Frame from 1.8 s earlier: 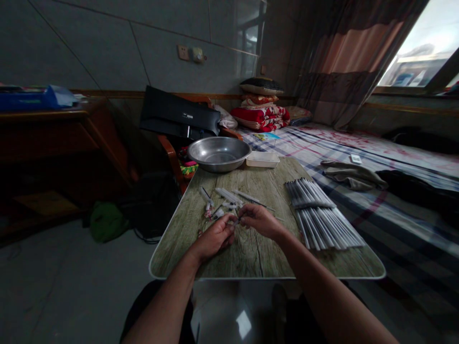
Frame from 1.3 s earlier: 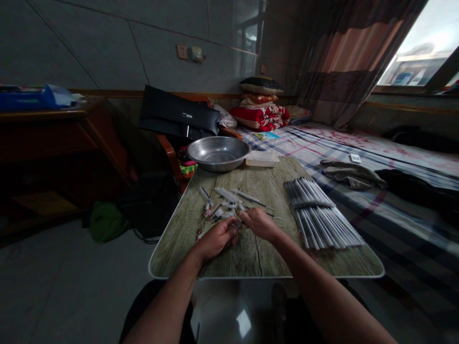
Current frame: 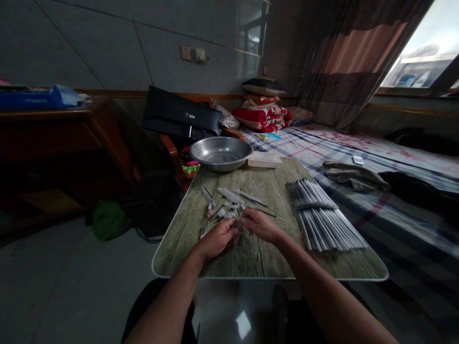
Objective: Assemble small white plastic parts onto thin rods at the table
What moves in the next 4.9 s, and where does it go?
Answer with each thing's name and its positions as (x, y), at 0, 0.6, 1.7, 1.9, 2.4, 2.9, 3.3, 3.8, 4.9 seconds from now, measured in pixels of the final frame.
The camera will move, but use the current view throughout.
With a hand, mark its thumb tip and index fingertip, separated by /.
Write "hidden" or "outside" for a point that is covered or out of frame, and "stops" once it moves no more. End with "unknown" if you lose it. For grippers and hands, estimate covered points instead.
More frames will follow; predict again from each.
translucent white pen barrel: (234, 226) (235, 225) (219, 229) (220, 228) (224, 224) (225, 217) (212, 210) (221, 209) (235, 213)
left hand: (242, 229)/(243, 233) (243, 230)/(242, 234) (222, 209)/(223, 212) (223, 209)/(224, 212) (232, 215)/(236, 216) (234, 215)/(236, 212) (212, 208)/(209, 206) (219, 208)/(215, 207) (224, 216)/(234, 211)
right hand: (241, 219)/(244, 227) (243, 221)/(246, 227) (248, 216)/(240, 209) (245, 216)/(238, 213) (246, 204)/(246, 207) (248, 202)/(246, 206) (248, 205)/(248, 208) (245, 204)/(246, 207) (251, 201)/(255, 205)

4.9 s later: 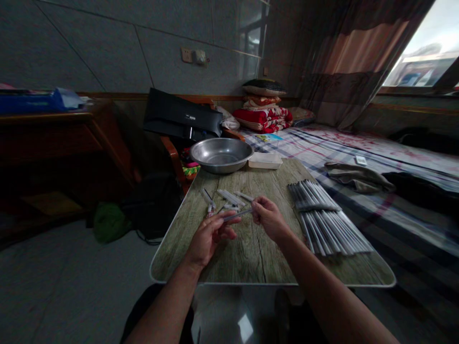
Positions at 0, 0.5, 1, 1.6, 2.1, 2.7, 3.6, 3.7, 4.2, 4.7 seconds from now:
translucent white pen barrel: (235, 216) (248, 220) (251, 216) (245, 222) (249, 219) (251, 217) (275, 215) (295, 207) (334, 225) (333, 225)
left hand: (224, 219)/(234, 213) (244, 228)/(244, 238) (248, 223)/(253, 215) (249, 225)/(254, 220) (246, 225)/(253, 222) (247, 227)/(254, 222) (233, 221)/(230, 207) (229, 220)/(226, 207) (229, 221)/(229, 210) (225, 216)/(223, 209)
right hand: (252, 203)/(255, 207) (258, 199)/(252, 212) (267, 198)/(251, 218) (266, 197)/(259, 221) (260, 200)/(255, 220) (258, 201)/(252, 219) (289, 223)/(288, 224) (309, 218)/(310, 221) (337, 233)/(342, 240) (328, 225)/(337, 230)

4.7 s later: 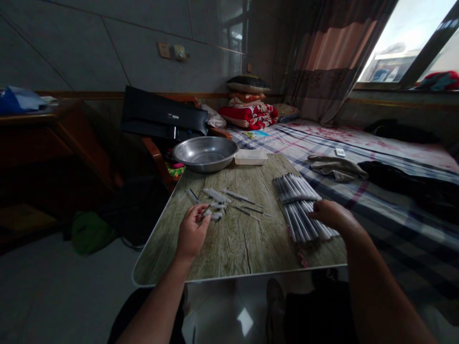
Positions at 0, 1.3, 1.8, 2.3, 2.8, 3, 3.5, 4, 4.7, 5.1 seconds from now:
translucent white pen barrel: (237, 196) (236, 195) (214, 219) (206, 219) (214, 215) (216, 216) (215, 226) (214, 231) (195, 234) (200, 237)
thin dark pen refill: (252, 209) (252, 209) (252, 209) (248, 203) (242, 197) (244, 200) (244, 209) (234, 214) hidden hidden
left hand: (209, 215)/(208, 208) (196, 210)/(195, 206) (208, 206)/(213, 207) (210, 206)/(216, 208) (222, 214)/(225, 205) (223, 215)/(228, 206) (230, 225)/(235, 216) (229, 224)/(231, 208) (197, 211)/(200, 201) (209, 215)/(214, 204)
right hand: (309, 215)/(316, 218) (247, 202)/(243, 197) (226, 226)/(219, 224) (260, 206)/(259, 208) (256, 197)/(255, 197) (260, 196)/(260, 196) (259, 203)/(259, 201) (242, 200)/(244, 196) (223, 220)/(220, 220) (223, 225)/(224, 225)

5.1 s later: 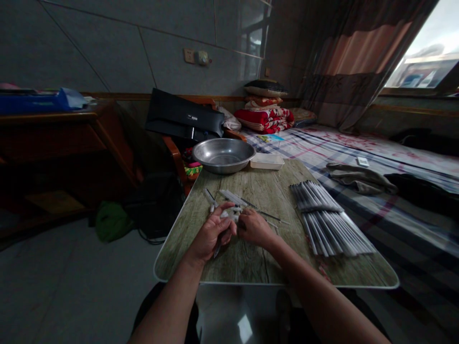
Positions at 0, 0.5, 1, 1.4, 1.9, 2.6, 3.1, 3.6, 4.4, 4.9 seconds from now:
translucent white pen barrel: (220, 239) (235, 224) (235, 226) (236, 225) (239, 225) (239, 225) (240, 225) (239, 227) stops
left hand: (231, 217)/(234, 206) (243, 224)/(246, 221) (246, 226)/(248, 223) (245, 226)/(248, 221) (246, 226)/(251, 225) (245, 227)/(248, 235) (244, 226)/(249, 226) (243, 228)/(248, 231) (244, 231)/(249, 237) (245, 231)/(250, 234)
right hand: (240, 228)/(240, 229) (247, 219)/(248, 215) (247, 218)/(246, 220) (250, 220)/(245, 220) (249, 219)/(250, 224) (247, 219)/(252, 228) (248, 221)/(251, 226) (248, 227)/(246, 226) (246, 220)/(251, 234) (245, 221)/(250, 235)

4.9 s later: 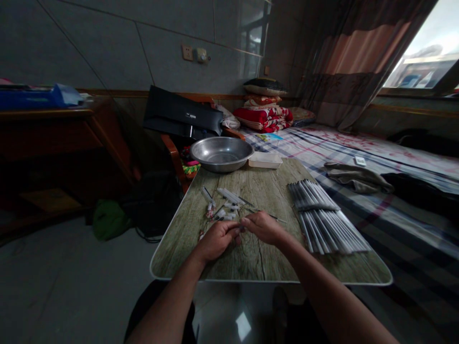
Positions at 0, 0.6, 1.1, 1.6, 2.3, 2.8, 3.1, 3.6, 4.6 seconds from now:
translucent white pen barrel: (236, 227) (236, 227) (235, 227) (235, 226) (207, 226) (215, 224) (220, 218) (226, 217) (224, 219)
left hand: (241, 229)/(247, 233) (242, 230)/(244, 240) (241, 227)/(245, 233) (241, 228)/(243, 237) (209, 204)/(212, 207) (212, 208)/(211, 208) (213, 208)/(213, 210) (213, 206)/(213, 208) (210, 204)/(210, 210)
right hand: (242, 220)/(246, 233) (242, 226)/(245, 230) (244, 225)/(244, 231) (242, 219)/(244, 228) (239, 223)/(228, 217) (242, 221)/(239, 221) (245, 219)/(240, 216) (246, 229)/(241, 226) (237, 228)/(234, 230)

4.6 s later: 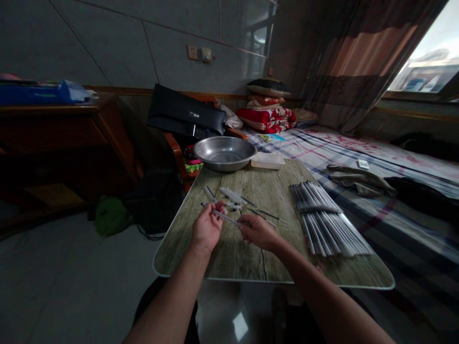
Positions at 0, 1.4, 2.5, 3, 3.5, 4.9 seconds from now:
translucent white pen barrel: (227, 218) (230, 221) (345, 227) hidden hidden hidden
left hand: (213, 203)/(213, 208) (227, 204)/(228, 203) (229, 207)/(233, 201) (228, 208)/(232, 201) (228, 208)/(232, 201) (209, 203)/(212, 204)
right hand: (239, 228)/(236, 229) (238, 231)/(242, 237) (352, 240)/(358, 247) (347, 240)/(352, 245) unknown

